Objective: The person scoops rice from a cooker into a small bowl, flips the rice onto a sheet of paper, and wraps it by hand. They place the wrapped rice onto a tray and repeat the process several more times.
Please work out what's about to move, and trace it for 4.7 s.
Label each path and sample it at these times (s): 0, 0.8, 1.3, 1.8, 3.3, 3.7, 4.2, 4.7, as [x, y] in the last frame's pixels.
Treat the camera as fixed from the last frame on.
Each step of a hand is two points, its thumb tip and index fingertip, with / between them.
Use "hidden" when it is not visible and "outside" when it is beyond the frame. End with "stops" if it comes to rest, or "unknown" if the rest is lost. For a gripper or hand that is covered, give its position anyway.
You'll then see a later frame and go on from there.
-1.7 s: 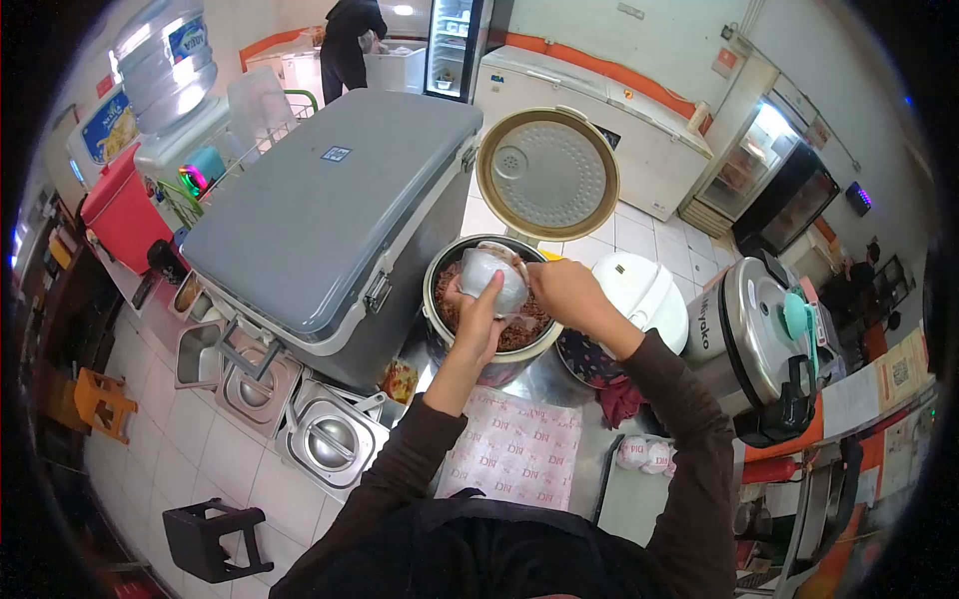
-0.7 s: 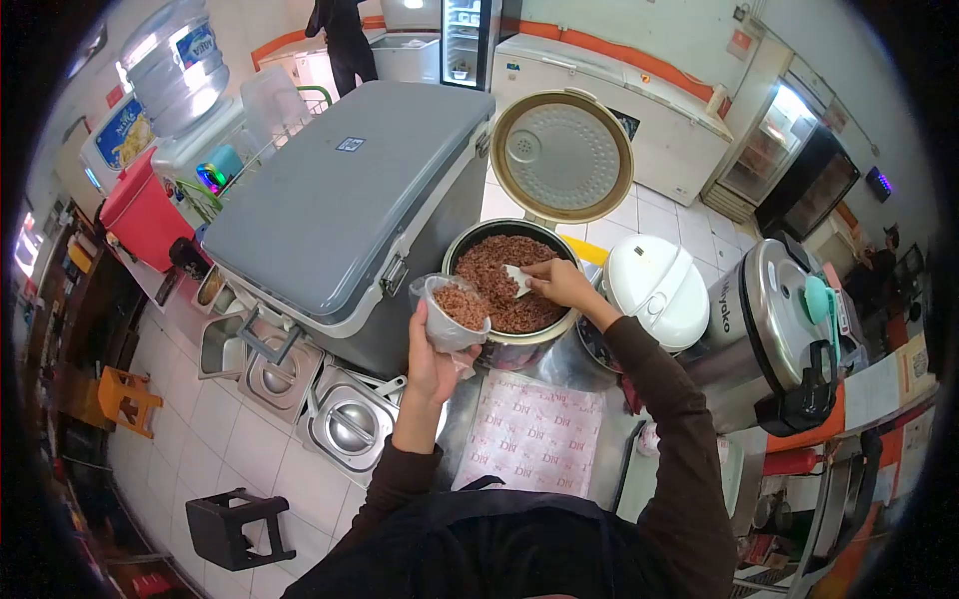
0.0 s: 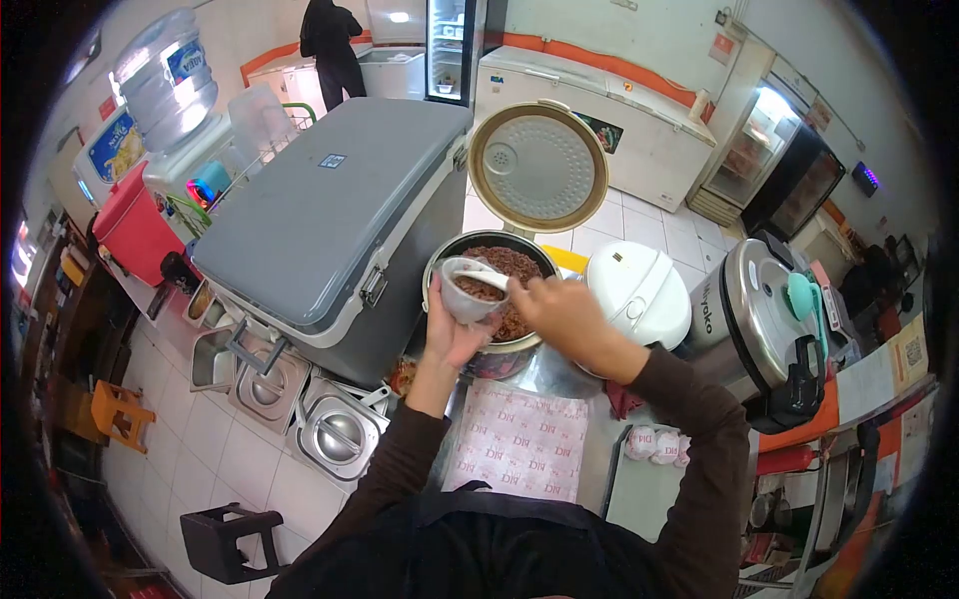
small plastic-lined bowl: [472, 291] [434, 293] [426, 315] [474, 288] [510, 423] [548, 470] [539, 474] [598, 505]
white rice paddle: [487, 277] [521, 269] [494, 299] [481, 273] [526, 300] stops
pink printed wrapping paper: [518, 442] [518, 442] [518, 442] [518, 442] [518, 442] [518, 442] [518, 442] [522, 470]
round portion of red rice: hidden hidden hidden hidden [500, 410] [511, 448] [521, 483] [521, 483]
left hand: [436, 272]/[474, 265] [398, 278]/[446, 267] [383, 298]/[424, 288] [445, 265]/[479, 262] [456, 389]/[487, 374] [479, 500]/[474, 450] [477, 524]/[486, 495] [480, 507]/[477, 501]
right hand: [530, 303]/[518, 281] [546, 265]/[538, 255] [502, 300]/[500, 292] [517, 312]/[491, 279] [525, 393]/[501, 397] [534, 460]/[549, 434] [523, 464]/[539, 435] [610, 489]/[606, 478]

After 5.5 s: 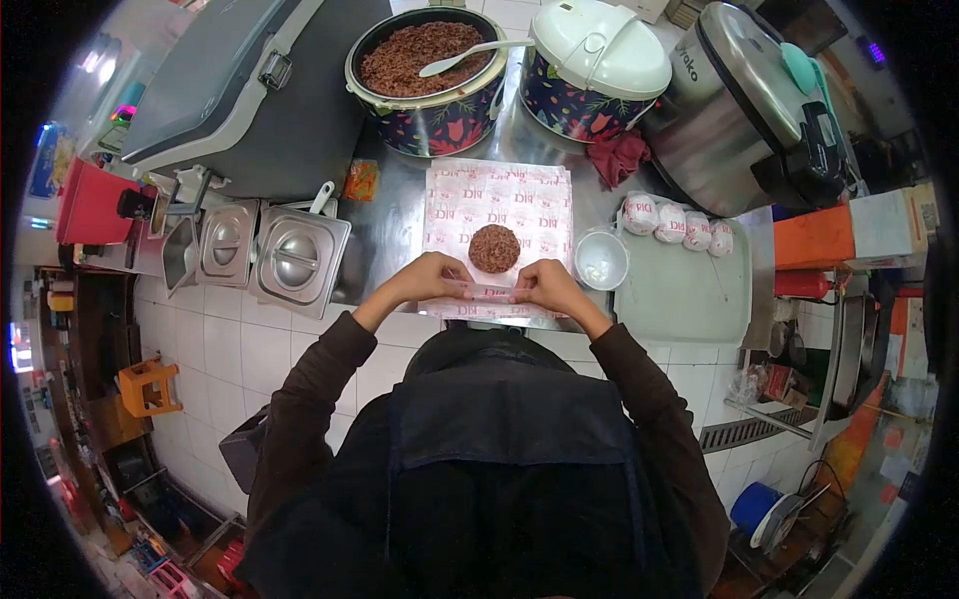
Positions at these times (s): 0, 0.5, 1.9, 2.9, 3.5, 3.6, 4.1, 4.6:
pink printed wrapping paper: [496, 240] [497, 237] [495, 243] [505, 264] [497, 267] [495, 263] [480, 251] [489, 265]
left hand: [465, 292]/[463, 288] [453, 297]/[458, 290] [482, 280]/[503, 263] [474, 276]/[481, 269] [463, 290]/[468, 277] [463, 284]/[468, 274] [467, 265]/[462, 234] [472, 266]/[465, 266]
right hand: [514, 296]/[524, 293] [531, 300]/[524, 297] [504, 209]/[507, 197] [571, 271]/[563, 255] [536, 291]/[531, 283] [535, 289]/[531, 280] [521, 254]/[528, 240] [528, 282]/[526, 277]

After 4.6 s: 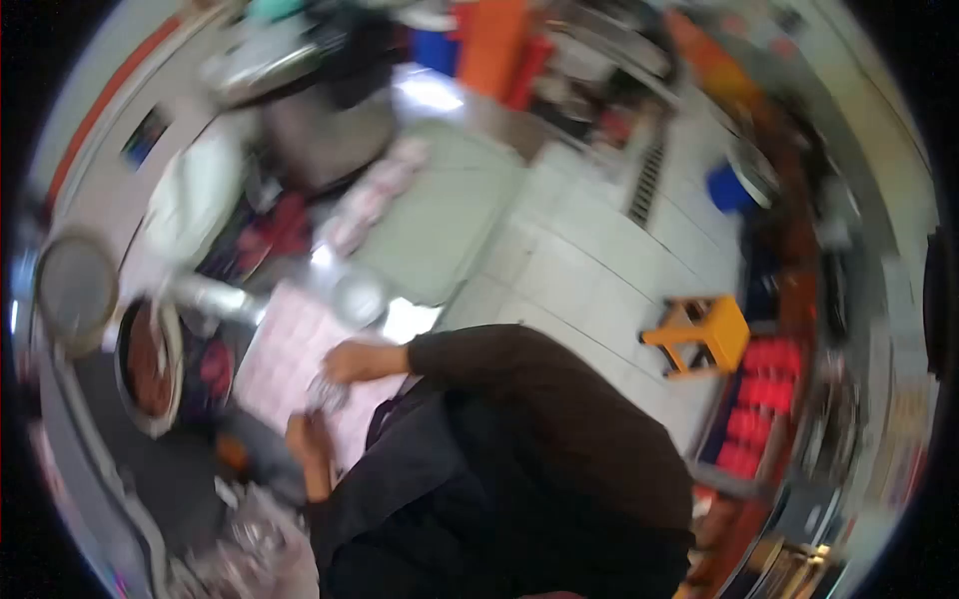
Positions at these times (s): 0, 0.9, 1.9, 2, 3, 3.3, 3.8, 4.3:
small plastic-lined bowl: [358, 297] [358, 297] [358, 297] [358, 297] [354, 302] [301, 373] [251, 459] [201, 440]
white rice paddle: [157, 341] [157, 341] [157, 341] [157, 341] [157, 341] [157, 341] [155, 350] [128, 384]
pink printed wrapping paper: [327, 394] [306, 383] [279, 367] [289, 331] [339, 237] stops
left hand: [316, 413]/[314, 420] [298, 409]/[290, 405] [258, 412]/[260, 393] [255, 418]/[256, 397] [317, 418]/[310, 406] [262, 401]/[286, 371] [225, 495]/[219, 459] [187, 481]/[178, 445]
right hand: [340, 381]/[337, 379] [301, 368]/[298, 377] [285, 375]/[271, 354] [279, 335]/[271, 316] [359, 276]/[370, 256] [296, 359]/[290, 338] [154, 319]/[153, 309] [127, 364]/[120, 368]

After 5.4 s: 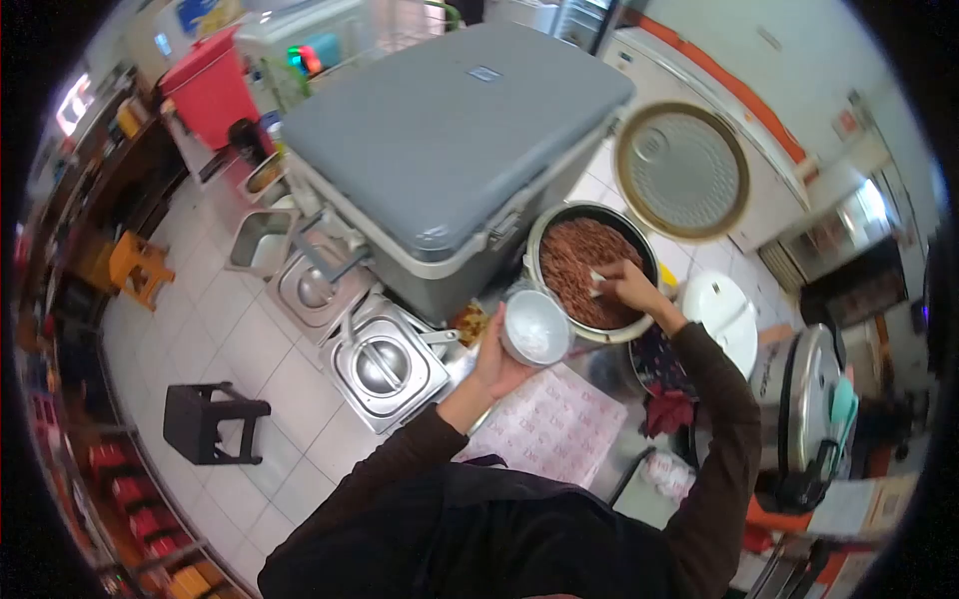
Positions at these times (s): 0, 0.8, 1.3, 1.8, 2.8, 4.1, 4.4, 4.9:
small plastic-lined bowl: [535, 328] [619, 253] [617, 249] [616, 262] [550, 452] [609, 488] [624, 494] [624, 494]
white rice paddle: [598, 282] [643, 247] [665, 222] [630, 260] hidden [615, 294] stops
round portion of red rice: hidden hidden [618, 241] [616, 259] hidden [553, 473] stops
left hand: [497, 301]/[542, 300] [616, 231]/[609, 230] [586, 217]/[624, 224] [586, 225]/[628, 239] [497, 476]/[520, 419] [511, 472]/[512, 466] [516, 470]/[515, 459] [485, 471]/[497, 471]
right hand: [596, 286]/[590, 280] [659, 262]/[659, 256] [701, 252]/[691, 220] [685, 277]/[662, 269] [532, 453]/[566, 435] [619, 484]/[632, 468] [558, 487]/[569, 472] [548, 509]/[540, 499]

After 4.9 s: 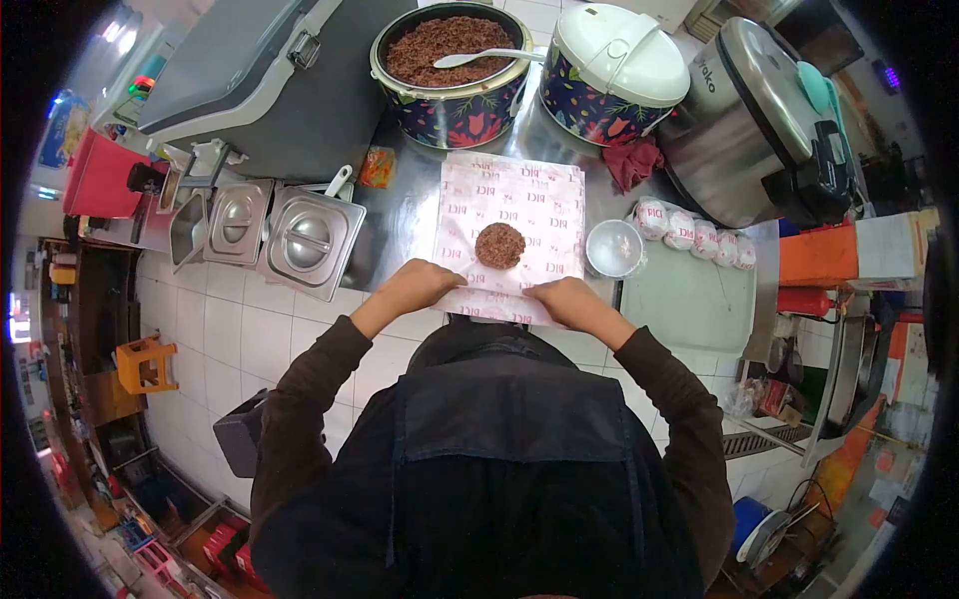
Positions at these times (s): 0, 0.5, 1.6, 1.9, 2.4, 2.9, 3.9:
pink printed wrapping paper: [508, 237] [507, 249] [505, 250] [509, 258] [506, 259] [502, 254] [497, 255]
left hand: [449, 287]/[463, 282] [501, 306]/[511, 267] [484, 255]/[491, 235] [484, 250]/[502, 233] [462, 276]/[472, 266] [463, 263]/[464, 250] [481, 277]/[479, 257]
right hand: [542, 302]/[529, 296] [532, 218]/[537, 210] [507, 239]/[503, 227] [501, 275]/[492, 255] [542, 287]/[538, 279] [542, 262]/[545, 248] [519, 263]/[525, 252]

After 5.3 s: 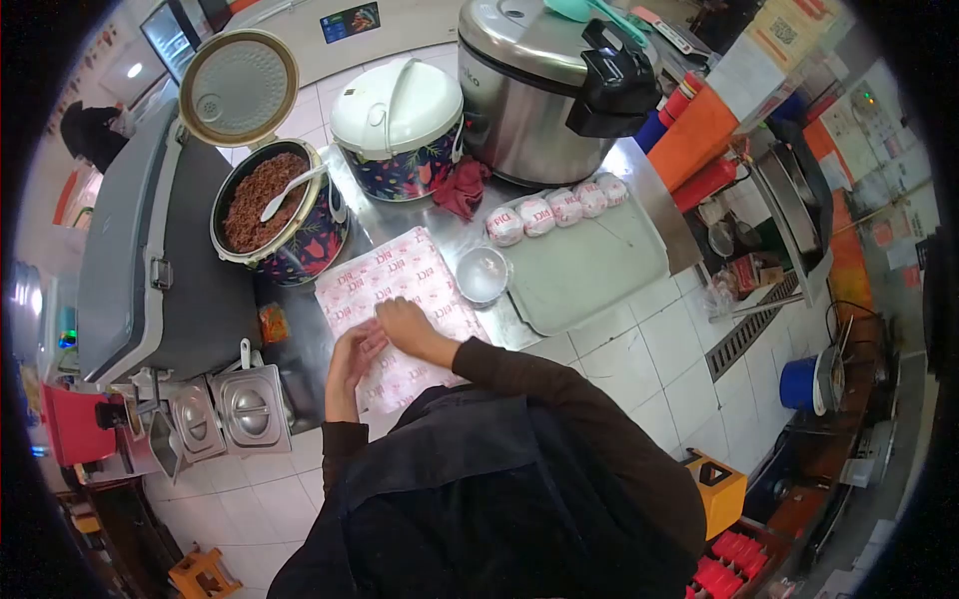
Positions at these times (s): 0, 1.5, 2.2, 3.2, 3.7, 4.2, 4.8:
small plastic-lined bowl: [482, 274] [475, 273] [303, 340] [280, 303] [273, 296] [241, 287] [241, 194]
white rice paddle: [285, 193] [285, 193] [275, 203] [257, 175] [270, 198] [259, 176] hidden
pink printed wrapping paper: [381, 326] [511, 256] stops
left hand: [364, 328]/[375, 318] [392, 324]/[398, 316] [253, 345]/[275, 317] [233, 321]/[251, 288] [225, 310]/[248, 275] [196, 297]/[217, 269] [208, 190]/[224, 184]
right hand: [387, 339]/[384, 310] [496, 264]/[510, 255] [283, 193]/[296, 178] [274, 173]/[281, 167] [273, 197]/[275, 192] [263, 184]/[274, 172] [260, 171]/[262, 167]

